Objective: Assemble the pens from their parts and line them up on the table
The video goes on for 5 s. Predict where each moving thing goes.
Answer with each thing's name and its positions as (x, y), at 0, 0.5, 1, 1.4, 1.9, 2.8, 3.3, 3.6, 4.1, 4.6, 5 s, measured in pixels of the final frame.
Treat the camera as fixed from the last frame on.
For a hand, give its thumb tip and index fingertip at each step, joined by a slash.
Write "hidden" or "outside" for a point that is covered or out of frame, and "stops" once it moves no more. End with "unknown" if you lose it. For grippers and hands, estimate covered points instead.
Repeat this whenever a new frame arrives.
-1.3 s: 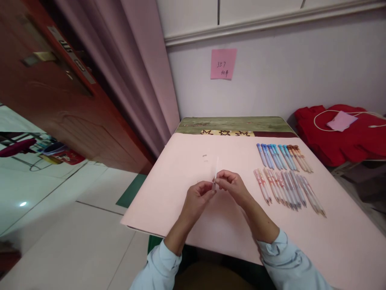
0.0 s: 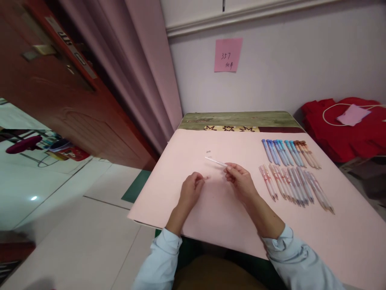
white pen with refill: (220, 164) (215, 171) (214, 171) (209, 174) (211, 174) (208, 176) stops
red-patterned pen barrel: (204, 178) (190, 175) (191, 174) (191, 173) (198, 171) stops
left hand: (204, 181)/(205, 180) (194, 175)/(194, 174) (195, 175)/(194, 174) (194, 171)/(192, 171) (202, 170)/(201, 171) (200, 170)/(199, 171) (201, 170)/(200, 171) (204, 172)/(203, 172) (202, 174)/(201, 174) stops
right hand: (227, 167)/(225, 166) (224, 170)/(224, 172) (224, 171)/(224, 172) (220, 176)/(219, 175) (220, 172)/(219, 183) (215, 178)/(217, 181) (219, 173)/(217, 181) (219, 173)/(217, 182) (215, 182)/(216, 182) (215, 182)/(218, 175) (215, 180)/(216, 181)

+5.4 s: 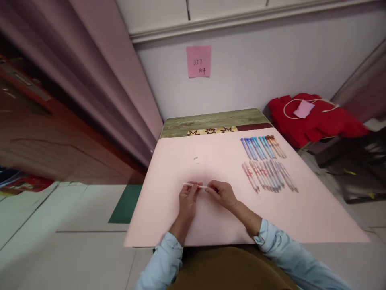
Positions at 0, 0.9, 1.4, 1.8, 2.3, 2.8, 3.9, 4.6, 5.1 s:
white pen with refill: (202, 187) (247, 176) hidden hidden hidden hidden hidden hidden hidden
red-patterned pen barrel: (192, 184) (244, 171) hidden hidden hidden hidden hidden hidden hidden
left hand: (196, 186)/(195, 184) (206, 187)/(203, 184) (196, 166)/(192, 159) (197, 163)/(197, 158) (197, 155)/(197, 154) (199, 155)/(197, 152) (247, 179)/(243, 176) (226, 191)/(224, 191) (246, 179)/(241, 176)
right hand: (207, 189)/(208, 191) (250, 183)/(252, 181) (238, 187)/(239, 189) (236, 189)/(237, 191) (235, 188)/(237, 192) (236, 187)/(236, 190) (286, 172)/(287, 173) (237, 191)/(237, 194) (281, 170)/(285, 169)

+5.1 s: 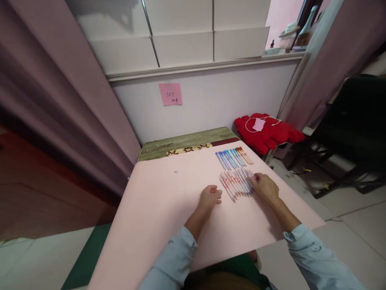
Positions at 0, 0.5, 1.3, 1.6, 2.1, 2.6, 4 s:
bunch of white patterned pens: (238, 183) (226, 186) (209, 199) (211, 196) (210, 197) (209, 198) (207, 201)
left hand: (222, 190)/(217, 188) (222, 185)/(217, 180) (206, 193)/(204, 187) (201, 195)/(199, 191) (202, 195)/(200, 191) (201, 194)/(200, 191) (219, 158)/(218, 161)
right hand: (251, 177)/(255, 176) (228, 182)/(233, 185) (211, 191)/(213, 196) (222, 188)/(223, 188) (218, 191)/(220, 197) (218, 194)/(219, 201) (244, 153)/(248, 155)

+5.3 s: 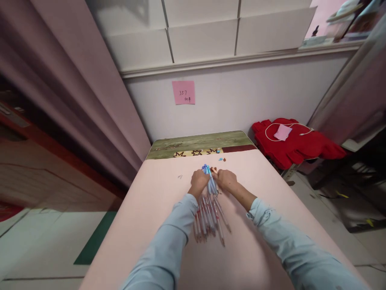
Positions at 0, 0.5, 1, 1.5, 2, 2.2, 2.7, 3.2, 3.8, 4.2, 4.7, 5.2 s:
small blue and brown pen caps: (221, 158) (221, 158) (221, 158) (221, 158) (221, 158) (221, 158) (221, 158) (212, 155) (182, 178) (185, 181) (186, 179) hidden
left hand: (209, 176)/(205, 176) (203, 180)/(200, 177) (191, 182)/(186, 155) (181, 197)/(171, 164) (183, 194)/(183, 177) (177, 201)/(183, 196) (176, 204)/(182, 198) (178, 204)/(182, 200) (178, 204)/(182, 203) (178, 200)/(180, 196) (183, 183)/(188, 180) (203, 172)/(204, 168)
right hand: (213, 174)/(218, 177) (220, 178)/(222, 171) (213, 177)/(207, 151) (216, 191)/(209, 160) (226, 176)/(233, 156) (241, 174)/(243, 171) (216, 160)/(223, 151) (214, 158)/(214, 157) (184, 180)/(183, 178) (220, 169)/(223, 173) (210, 176)/(216, 171) (207, 180)/(209, 169)

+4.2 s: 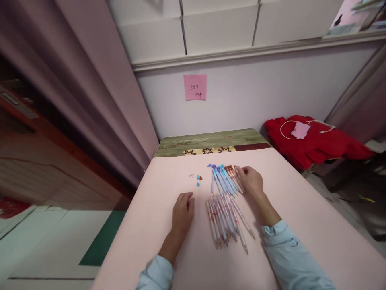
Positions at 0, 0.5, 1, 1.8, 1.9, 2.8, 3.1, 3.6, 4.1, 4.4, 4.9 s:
small blue and brown pen caps: (199, 179) (200, 176) hidden hidden hidden (198, 168) stops
left hand: (192, 199)/(195, 194) (197, 181)/(201, 177) (217, 170)/(218, 166) (214, 165)/(216, 166) (213, 166)/(215, 165) (210, 167)/(213, 167) (201, 168)/(204, 169) (204, 172)/(207, 171) (196, 174)/(196, 174) (208, 187)/(206, 181) (212, 185)/(212, 180)
right hand: (237, 166)/(239, 171) (225, 174)/(231, 168) (221, 178)/(223, 166) (224, 173)/(226, 176) (224, 173)/(227, 176) (225, 173)/(226, 176) (224, 173)/(227, 176) (225, 173)/(224, 172) stops

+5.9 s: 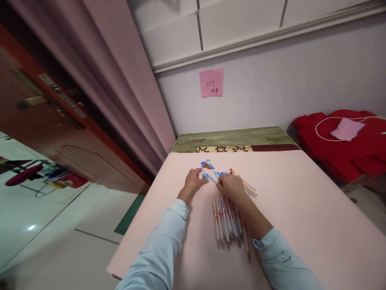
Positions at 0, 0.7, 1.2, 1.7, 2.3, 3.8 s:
light blue pen: (212, 179) (233, 166) (208, 176) (209, 178) stops
left hand: (207, 181)/(202, 170) (206, 175)/(201, 170) (207, 175)/(211, 172) (205, 175)/(209, 172) (204, 174)/(207, 176) (206, 174)/(208, 178)
right hand: (219, 184)/(220, 183) (233, 167)/(234, 172) (211, 176)/(214, 181) (211, 176)/(212, 186) (207, 182)/(211, 184) (211, 178)/(212, 188)

